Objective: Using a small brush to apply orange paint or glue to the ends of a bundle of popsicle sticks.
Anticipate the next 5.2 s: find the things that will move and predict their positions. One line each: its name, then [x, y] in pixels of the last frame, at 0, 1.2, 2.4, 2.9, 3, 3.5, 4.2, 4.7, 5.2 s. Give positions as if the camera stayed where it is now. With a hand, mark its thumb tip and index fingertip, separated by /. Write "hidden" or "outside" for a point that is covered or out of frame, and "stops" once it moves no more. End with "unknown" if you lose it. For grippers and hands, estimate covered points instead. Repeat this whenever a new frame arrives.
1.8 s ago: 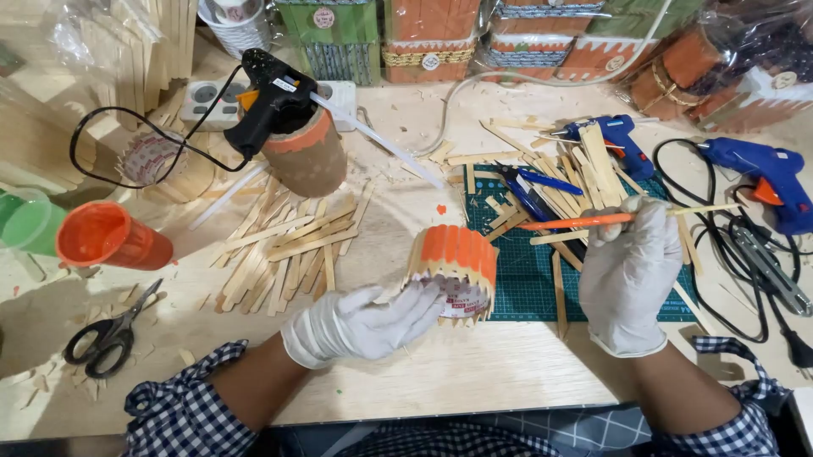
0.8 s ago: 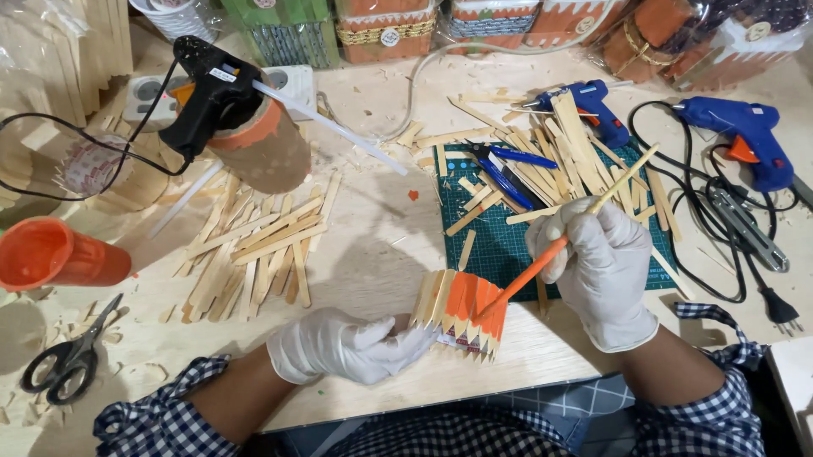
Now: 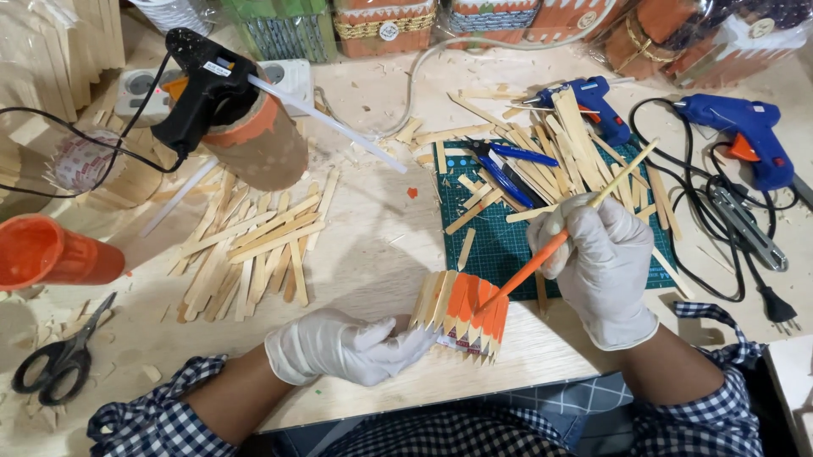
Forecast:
orange-painted popsicle-stick cylinder: [460, 315] [459, 314] [458, 316] [400, 238] [393, 231] [380, 231] stops
long thin orange-stained paintbrush: [567, 232] [568, 232] [612, 207] [644, 178] [636, 185] [518, 265] [497, 263] [497, 266] [490, 271]
left hand: [413, 325]/[433, 325] [409, 326]/[431, 326] [403, 329]/[430, 332] [381, 282]/[392, 275] [383, 279]/[379, 267] [384, 268]/[370, 242] [390, 270]/[377, 248] [384, 269]/[368, 247] [384, 272]/[366, 252]
right hand: [577, 209]/[551, 227] [578, 211]/[552, 226] [629, 183]/[599, 204] [678, 167]/[647, 161] [664, 180]/[636, 176] [515, 266]/[516, 257] [485, 262]/[484, 251] [481, 265]/[483, 254] [479, 276]/[462, 271]

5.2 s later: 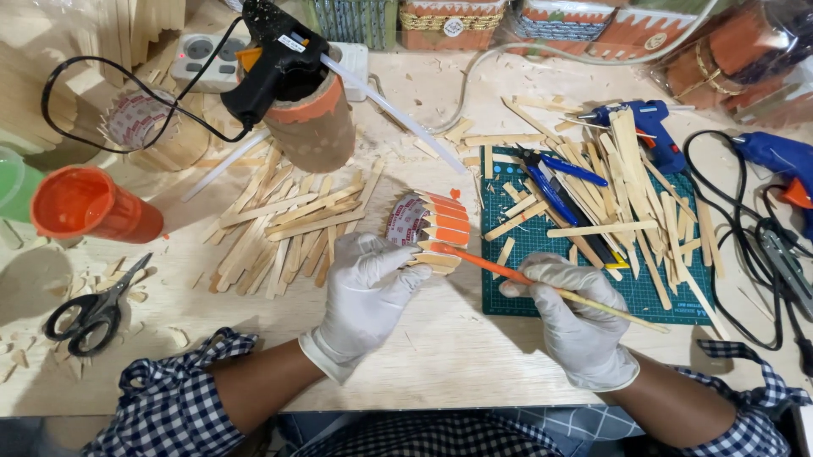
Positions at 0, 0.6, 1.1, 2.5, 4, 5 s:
long thin orange-stained paintbrush: [545, 286] [554, 290] [550, 288] [568, 286] [570, 294] [576, 305]
left hand: [427, 270]/[414, 249] [427, 275]/[414, 247] [429, 274]/[416, 251] [423, 270]/[411, 245] [417, 265]/[408, 242] [413, 258]/[408, 240]
right hand: [535, 290]/[513, 281] [547, 296]/[515, 283] [542, 296]/[517, 285] [556, 284]/[550, 279] [565, 296]/[557, 284] [554, 299]/[545, 297]

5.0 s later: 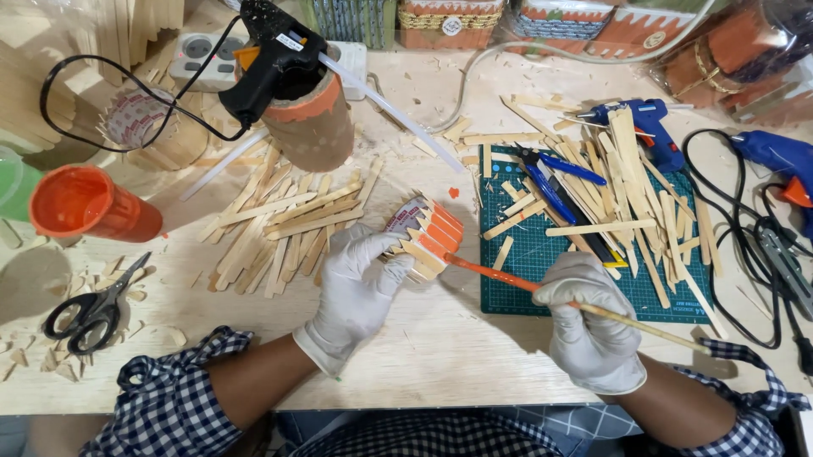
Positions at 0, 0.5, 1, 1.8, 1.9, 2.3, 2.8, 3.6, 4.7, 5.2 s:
long thin orange-stained paintbrush: [575, 303] [578, 309] [574, 307] [578, 314] [581, 315] [585, 316] [570, 312] [558, 315] [570, 313] [581, 318]
left hand: [412, 256]/[407, 238] [413, 258]/[408, 239] [412, 258]/[407, 240] [414, 262]/[409, 244] [413, 262]/[409, 245] [415, 264]/[409, 246] [416, 264]/[412, 245] stops
right hand: [553, 297]/[544, 296] [560, 301]/[548, 301] [555, 298]/[549, 296] [551, 302]/[543, 302] [550, 303]/[543, 302] [552, 303]/[545, 303] [550, 305]/[541, 302] [539, 311]/[529, 304] [552, 304]/[550, 302] [554, 304]/[547, 302]

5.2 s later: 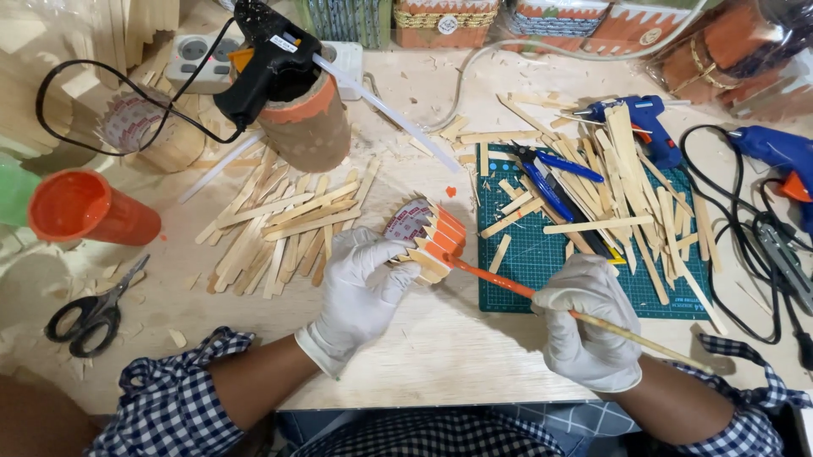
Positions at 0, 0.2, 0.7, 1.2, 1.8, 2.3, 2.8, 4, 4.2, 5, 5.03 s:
long thin orange-stained paintbrush: [578, 315] [591, 311] [615, 229] [579, 244] [546, 264] [542, 264] [564, 278] [559, 293] [569, 297] stops
left hand: [415, 264]/[413, 248] [420, 262]/[409, 239] [419, 247]/[419, 226] [458, 270]/[438, 244] [445, 277]/[430, 261] [448, 277]/[436, 259] [433, 283]/[426, 259] [435, 282]/[429, 260] stops
right hand: [551, 302]/[544, 300] [555, 294]/[544, 293] [622, 226]/[607, 220] [576, 231]/[563, 231] [532, 254]/[513, 251] [525, 256]/[511, 252] [547, 271]/[532, 264] [537, 286]/[523, 279] [546, 293]/[534, 284] stops

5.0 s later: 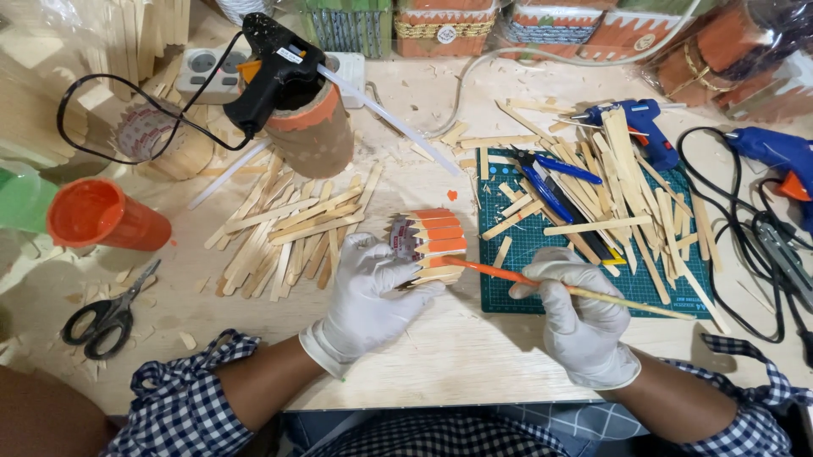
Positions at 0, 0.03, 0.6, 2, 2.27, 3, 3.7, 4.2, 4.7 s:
long thin orange-stained paintbrush: [569, 289] [570, 289] [556, 287] [575, 294] [578, 296] [575, 302] [594, 299] [589, 307] [591, 317]
left hand: [439, 282]/[428, 261] [440, 281]/[430, 261] [439, 287]/[423, 262] [437, 286]/[424, 259] [438, 284]/[429, 260] [443, 289]/[445, 271] [443, 291]/[439, 274] stops
right hand: [544, 283]/[531, 275] [545, 284]/[533, 275] [536, 286]/[527, 275] [548, 287]/[538, 280] [558, 293]/[545, 283] [553, 293]/[540, 289] [568, 289]/[553, 280] [563, 299]/[545, 290] [566, 298]/[549, 307]

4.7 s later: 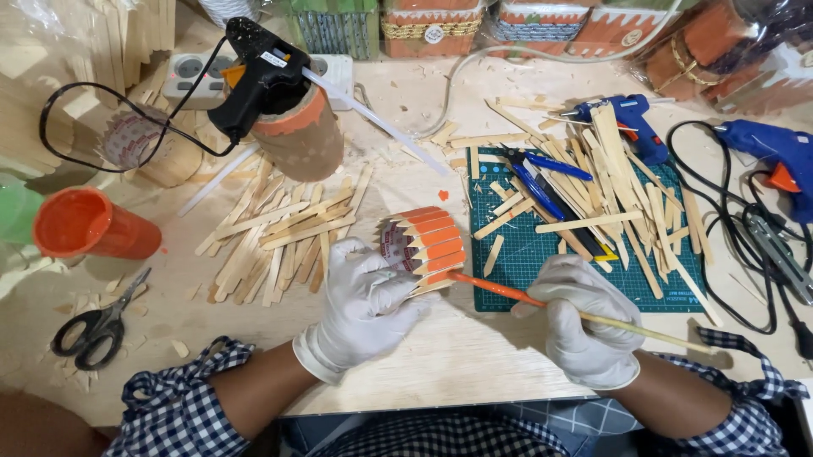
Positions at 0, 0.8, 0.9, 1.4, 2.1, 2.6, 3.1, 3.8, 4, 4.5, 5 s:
orange-painted popsicle-stick cylinder: [422, 250] [421, 252] [421, 252] [421, 250] [419, 241] [408, 218] [406, 231] stops
long thin orange-stained paintbrush: [579, 314] [598, 309] [593, 314] [588, 318] [591, 317] [567, 271] [551, 272] [555, 281] [551, 276] [561, 279] [574, 287]
left hand: [432, 292]/[428, 278] [434, 291]/[430, 276] [433, 291]/[431, 275] [434, 292]/[432, 274] [433, 283]/[426, 265] [424, 260]/[404, 244] [436, 264]/[414, 249] [440, 263]/[415, 247] [443, 264]/[419, 249] [438, 266]/[418, 250] [448, 265]/[425, 250]
right hand: [554, 296]/[538, 305] [576, 284]/[549, 304] [569, 300]/[545, 301] [562, 303]/[544, 299] [568, 303]/[553, 291] [558, 268]/[535, 251] [536, 270]/[518, 255] [540, 274]/[520, 259] [531, 270]/[516, 256] [540, 273]/[520, 260] [549, 277]/[527, 266]

